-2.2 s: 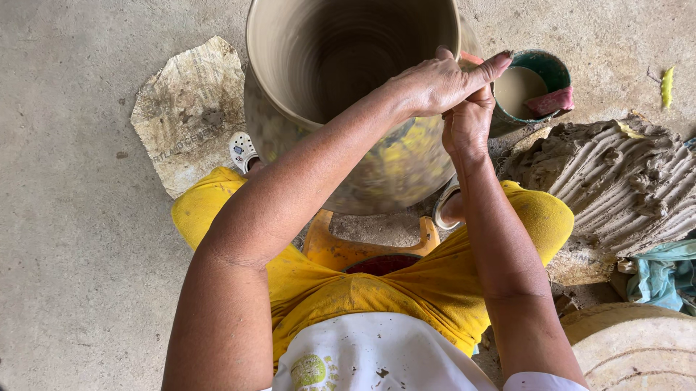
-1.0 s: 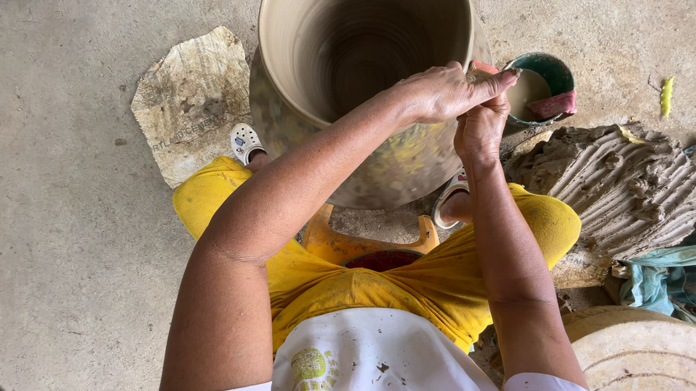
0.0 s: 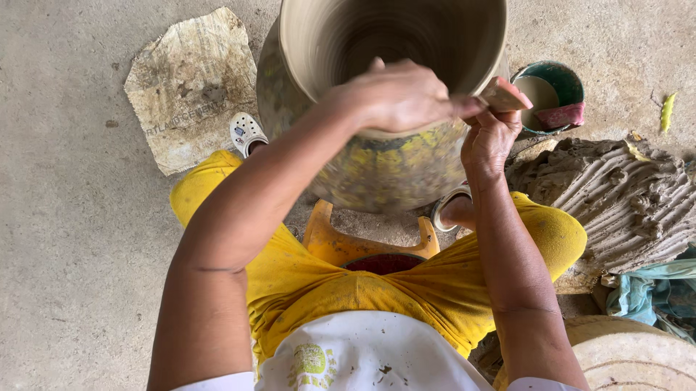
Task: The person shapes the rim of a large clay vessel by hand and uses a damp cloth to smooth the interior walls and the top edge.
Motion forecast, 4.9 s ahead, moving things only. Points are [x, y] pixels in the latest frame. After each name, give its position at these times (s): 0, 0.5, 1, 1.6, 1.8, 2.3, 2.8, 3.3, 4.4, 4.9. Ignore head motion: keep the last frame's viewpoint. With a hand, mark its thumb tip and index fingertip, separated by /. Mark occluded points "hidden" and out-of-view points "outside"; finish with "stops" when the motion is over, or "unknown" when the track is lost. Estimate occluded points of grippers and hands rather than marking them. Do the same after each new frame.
large wet clay vessel: [391, 46] [390, 60] [384, 61] [390, 62] [394, 56] [387, 49] [389, 40] [396, 39] stops
round yellow-speckled pottery wheel: [383, 150] [384, 163] [380, 163] [381, 165] [383, 162] [399, 153] stops
flat orange shaping rib: [503, 96] [489, 101] [484, 106] [489, 109] [493, 106] [484, 98] [484, 105] [485, 108] [486, 105] [498, 77]
left hand: [472, 103]/[446, 104] [281, 117]/[250, 132] [272, 130]/[258, 147] [269, 129]/[249, 140] [311, 162]/[309, 181] [485, 69]/[452, 83] [551, 64]/[508, 110] [553, 71]/[506, 113] [551, 82]/[490, 120] [555, 87]/[492, 113]
right hand: [483, 99]/[495, 85] [463, 102]/[484, 86] [462, 109]/[472, 91] [464, 114]/[479, 93] [465, 110]/[485, 89] [476, 101]/[489, 80] [473, 105]/[493, 78] [471, 105]/[499, 74] [466, 107]/[502, 71] [467, 104]/[496, 77]

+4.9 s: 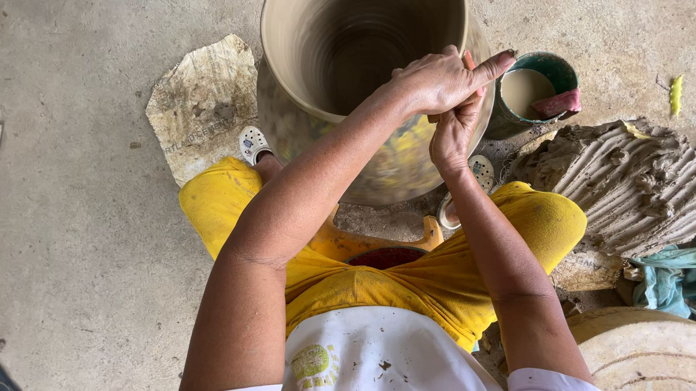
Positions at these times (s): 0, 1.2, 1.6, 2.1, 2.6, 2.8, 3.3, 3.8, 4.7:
large wet clay vessel: [364, 43] [369, 48] [377, 43] [378, 39] [384, 40] [382, 36] [381, 41] [374, 42] [372, 40]
flat orange shaping rib: [468, 67] [473, 71] [469, 82] [455, 108] [450, 111] [449, 109] [449, 108] [452, 106] [457, 108]
left hand: [511, 66]/[463, 100] [502, 81]/[449, 76] [486, 94]/[446, 67] [462, 105]/[428, 111] outside/[313, 3] [244, 62]/[212, 71] [403, 211]/[401, 218] [462, 21]/[461, 34] [493, 53]/[475, 120]
right hand: [442, 95]/[466, 67] [447, 98]/[475, 68] [448, 104]/[460, 88] [445, 105]/[464, 81] [442, 117]/[464, 94] [443, 114]/[466, 94] [442, 111]/[469, 86] [447, 108]/[467, 87] [450, 106]/[474, 85]

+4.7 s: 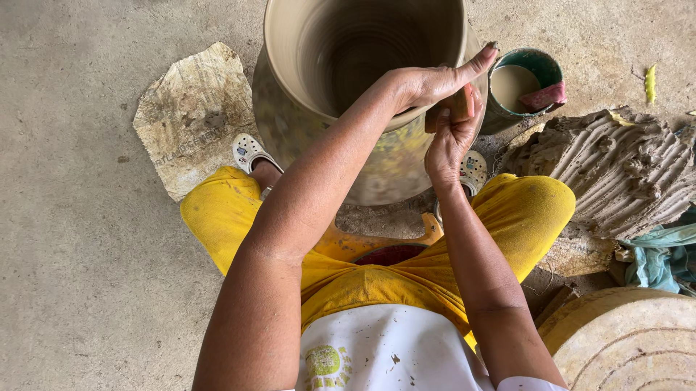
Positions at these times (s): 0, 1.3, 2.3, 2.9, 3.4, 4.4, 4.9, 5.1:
large wet clay vessel: [365, 46] [370, 43] [371, 39] [376, 40] [375, 41] [371, 52] [379, 43] [376, 45]
flat orange shaping rib: [451, 108] [453, 110] [452, 112] [450, 115] [449, 115] [468, 94] [462, 99] [460, 101]
left hand: [486, 54]/[470, 119] [496, 63]/[458, 128] [505, 69]/[446, 72] [501, 74]/[467, 124] [497, 76]/[462, 129] [229, 9]/[203, 13] [321, 169]/[324, 171] [397, 214]/[404, 213]
right hand: [445, 106]/[467, 85] [447, 108]/[465, 89] [446, 108]/[462, 89] [443, 109]/[466, 88] [442, 110]/[464, 88] [461, 100]/[474, 76] [454, 106]/[463, 84] [452, 106]/[460, 85]

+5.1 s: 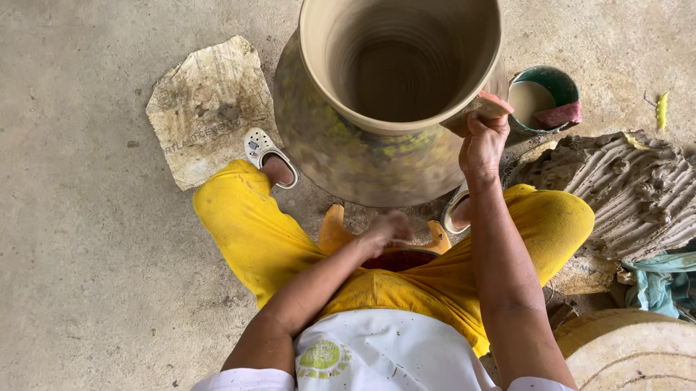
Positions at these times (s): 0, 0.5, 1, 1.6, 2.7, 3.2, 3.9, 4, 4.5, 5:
flat orange shaping rib: [478, 112] [481, 112] [482, 111] [484, 110] [492, 113] [491, 114] [493, 116] [492, 116] [488, 118] [486, 120]
left hand: [404, 219]/[410, 219] [412, 238]/[412, 233] [392, 230]/[391, 233] [328, 171]/[335, 184] [531, 78]/[509, 119] [532, 86]/[503, 130] [539, 90]/[516, 124] [539, 89]/[513, 129] [535, 92]/[494, 131] [535, 93]/[494, 135]
right hand: [470, 116]/[480, 96] [474, 112]/[482, 96] [477, 109]/[485, 97] [480, 111]/[494, 94] [481, 110]/[495, 95] [479, 112]/[496, 91] [480, 110]/[498, 88] [479, 110]/[497, 87] [476, 110]/[494, 91] [476, 111]/[489, 99]

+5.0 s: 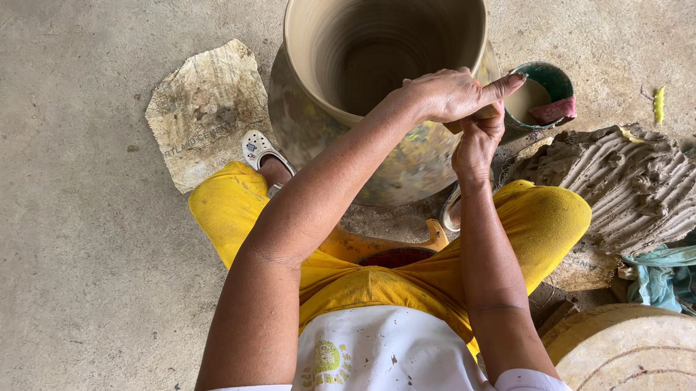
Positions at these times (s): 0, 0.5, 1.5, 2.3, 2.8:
flat orange shaping rib: [474, 115] [474, 116] [465, 120] [530, 98] hidden
left hand: [517, 86]/[481, 129] [516, 88]/[465, 131] [507, 86]/[470, 129] [235, 82]/[231, 66] [296, 148]/[273, 146]
right hand: [464, 107]/[476, 94] [463, 106]/[478, 91] [460, 119]/[472, 104] [555, 109]/[540, 110] [484, 115]/[485, 110]

